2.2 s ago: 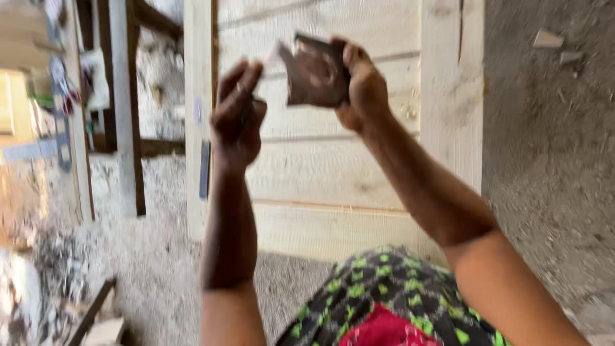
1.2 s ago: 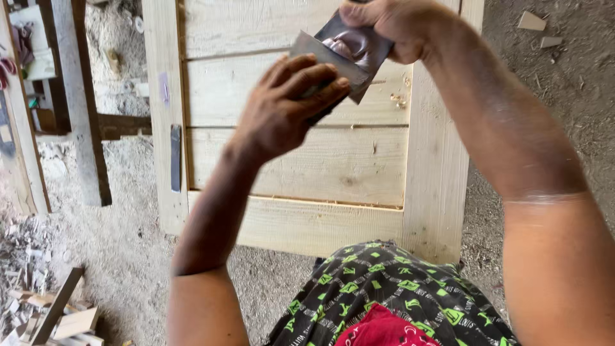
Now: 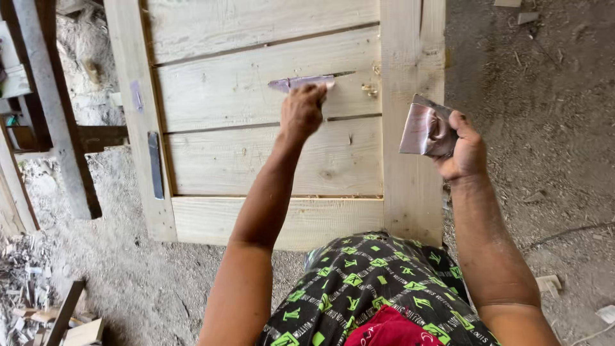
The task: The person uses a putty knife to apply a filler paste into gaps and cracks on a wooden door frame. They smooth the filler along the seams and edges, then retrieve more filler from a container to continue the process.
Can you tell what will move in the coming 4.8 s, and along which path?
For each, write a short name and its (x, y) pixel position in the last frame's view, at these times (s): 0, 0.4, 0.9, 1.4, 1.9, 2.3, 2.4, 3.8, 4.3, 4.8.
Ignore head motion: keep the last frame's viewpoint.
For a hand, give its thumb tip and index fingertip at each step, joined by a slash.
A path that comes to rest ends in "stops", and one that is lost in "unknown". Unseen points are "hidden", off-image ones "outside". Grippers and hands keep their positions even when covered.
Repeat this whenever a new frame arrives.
metal putty scraper with dark grip: (311, 87) (330, 81) (257, 92) (334, 74) (311, 108) (263, 112) (256, 107) outside outside outside
dark square steel scraper plate: (429, 129) (438, 157) (476, 193) (547, 137) outside outside outside outside outside outside
left hand: (329, 96)/(332, 90) (343, 88)/(348, 74) (261, 90)/(260, 91) (336, 82)/(335, 78) (309, 106)/(317, 94) (256, 100)/(252, 98) (246, 97)/(246, 100) outside outside outside
right hand: (456, 112)/(445, 109) (462, 139)/(448, 133) (506, 180)/(491, 179) (579, 117)/(562, 120) outside outside outside outside outside outside

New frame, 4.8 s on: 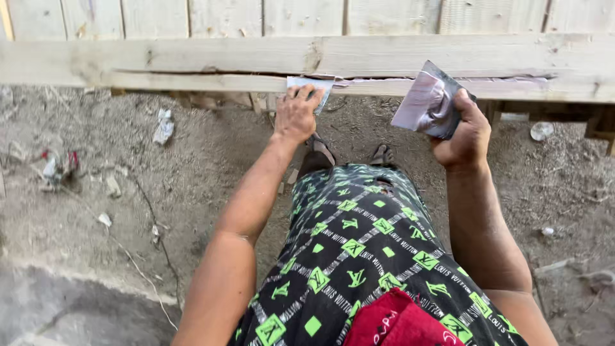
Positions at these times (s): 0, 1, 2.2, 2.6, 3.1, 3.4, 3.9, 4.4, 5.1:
metal putty scraper with dark grip: (310, 92) (273, 90) (252, 84) (357, 88) (292, 95) (301, 93) (309, 85) (221, 85) (167, 90)
dark square steel scraper plate: (430, 102) (341, 45) (401, 75) (436, 81) (399, 65) (378, 72) (310, 57) (310, 23) (262, 55)
left hand: (304, 101)/(321, 85) (272, 106)/(281, 89) (259, 85)/(255, 84) (366, 95)/(366, 94) (289, 111)/(304, 94) (292, 112)/(309, 96) (310, 111)/(323, 84) (218, 104)/(229, 84) (166, 101)/(177, 88)
right hand: (468, 90)/(452, 84) (365, 35)/(358, 36) (432, 59)/(422, 59) (470, 71)/(457, 67) (429, 55)/(421, 56) (401, 56)/(395, 58) (331, 45)/(321, 52) (333, 8)/(328, 11) (277, 37)/(278, 45)

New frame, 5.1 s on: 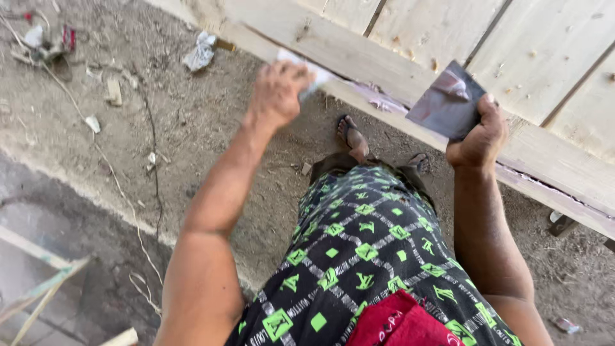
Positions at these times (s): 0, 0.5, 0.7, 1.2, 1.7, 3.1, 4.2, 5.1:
metal putty scraper with dark grip: (302, 73) (284, 61) (374, 94) (314, 84) (311, 80) (277, 63) (324, 88) (355, 79)
dark square steel scraper plate: (449, 103) (463, 105) (469, 103) (501, 121) (403, 73) (422, 54) (484, 97) (555, 159)
left hand: (294, 85)/(315, 76) (290, 76)/(282, 59) (379, 119)/(374, 96) (302, 90)/(331, 79) (301, 94)/(319, 83) (265, 75)/(288, 68) (320, 106)/(343, 84) (360, 99)/(354, 79)
right hand: (487, 101)/(477, 106) (507, 103)/(495, 102) (512, 103)/(499, 102) (545, 118)/(535, 114) (436, 70)/(426, 75) (475, 59)/(468, 49) (543, 106)/(516, 98) (606, 180)/(582, 158)

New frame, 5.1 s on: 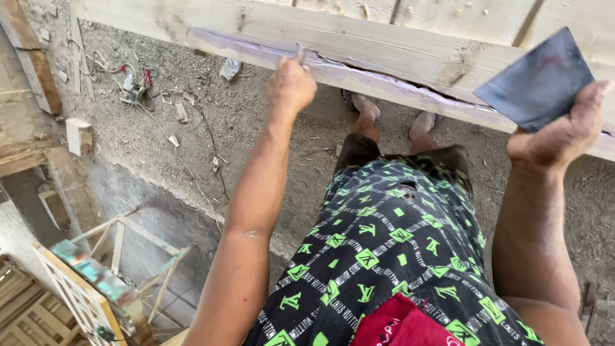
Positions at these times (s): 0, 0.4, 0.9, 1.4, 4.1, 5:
metal putty scraper with dark grip: (299, 56) (386, 76) (340, 97) (578, 307) (415, 127) (445, 105)
dark square steel scraper plate: (536, 82) (570, 87) (609, 216) (613, 226) hidden outside
left hand: (306, 73)/(301, 56) (388, 101)/(380, 75) (371, 102)/(358, 92) (537, 307)/(592, 345) (409, 148)/(421, 129) (453, 125)/(449, 109)
right hand: (608, 92)/(577, 71) outside outside outside unknown

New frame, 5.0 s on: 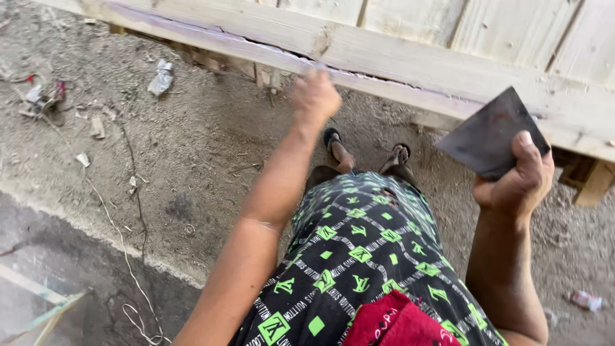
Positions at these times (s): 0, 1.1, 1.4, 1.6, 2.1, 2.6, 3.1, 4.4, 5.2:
metal putty scraper with dark grip: (315, 75) (307, 98) (167, 126) (87, 147) outside outside outside outside outside
dark square steel scraper plate: (492, 135) (383, 81) (185, 90) (120, 115) outside outside outside outside outside
left hand: (322, 89)/(321, 81) (323, 117)/(319, 88) (206, 157)/(178, 130) (124, 170)/(85, 152) outside outside outside outside outside
right hand: (521, 137)/(523, 117) (400, 58)/(388, 54) (192, 76)/(179, 86) (112, 91)/(113, 95) outside outside outside outside outside

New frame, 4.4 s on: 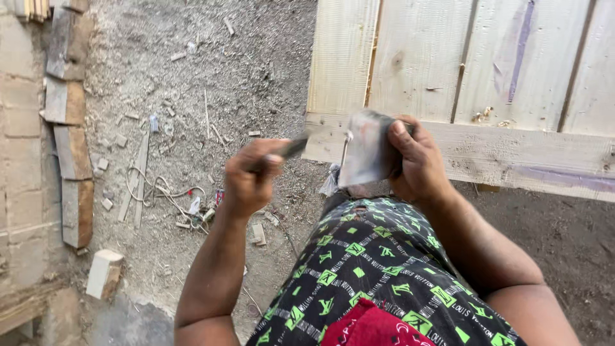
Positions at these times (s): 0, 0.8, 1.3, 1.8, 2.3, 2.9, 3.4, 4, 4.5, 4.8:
metal putty scraper with dark grip: (286, 151) (269, 113) (301, 147) (316, 157) (333, 120) (331, 139) (323, 127) (321, 144) (320, 137) (335, 139)
dark square steel scraper plate: (370, 149) (371, 139) (356, 139) (368, 136) (365, 105) (420, 147) (395, 160) (394, 168) (401, 160) (401, 160)
left hand: (288, 154)/(293, 144) (255, 143)/(247, 115) (293, 193)/(279, 153) (321, 168)/(326, 143) (334, 140)/(346, 126) (329, 145)/(341, 132) (315, 138)/(328, 128) (314, 149)/(327, 138) (319, 146)/(326, 138) (335, 151)/(345, 138)
right hand: (401, 124)/(392, 125) (405, 117)/(392, 112) (398, 134)/(394, 115) (396, 130)/(392, 116) (384, 98)/(377, 90) (441, 146)/(440, 141) (399, 160)/(403, 151) (400, 165)/(407, 159) (407, 161)/(411, 153) (414, 153)/(412, 146)

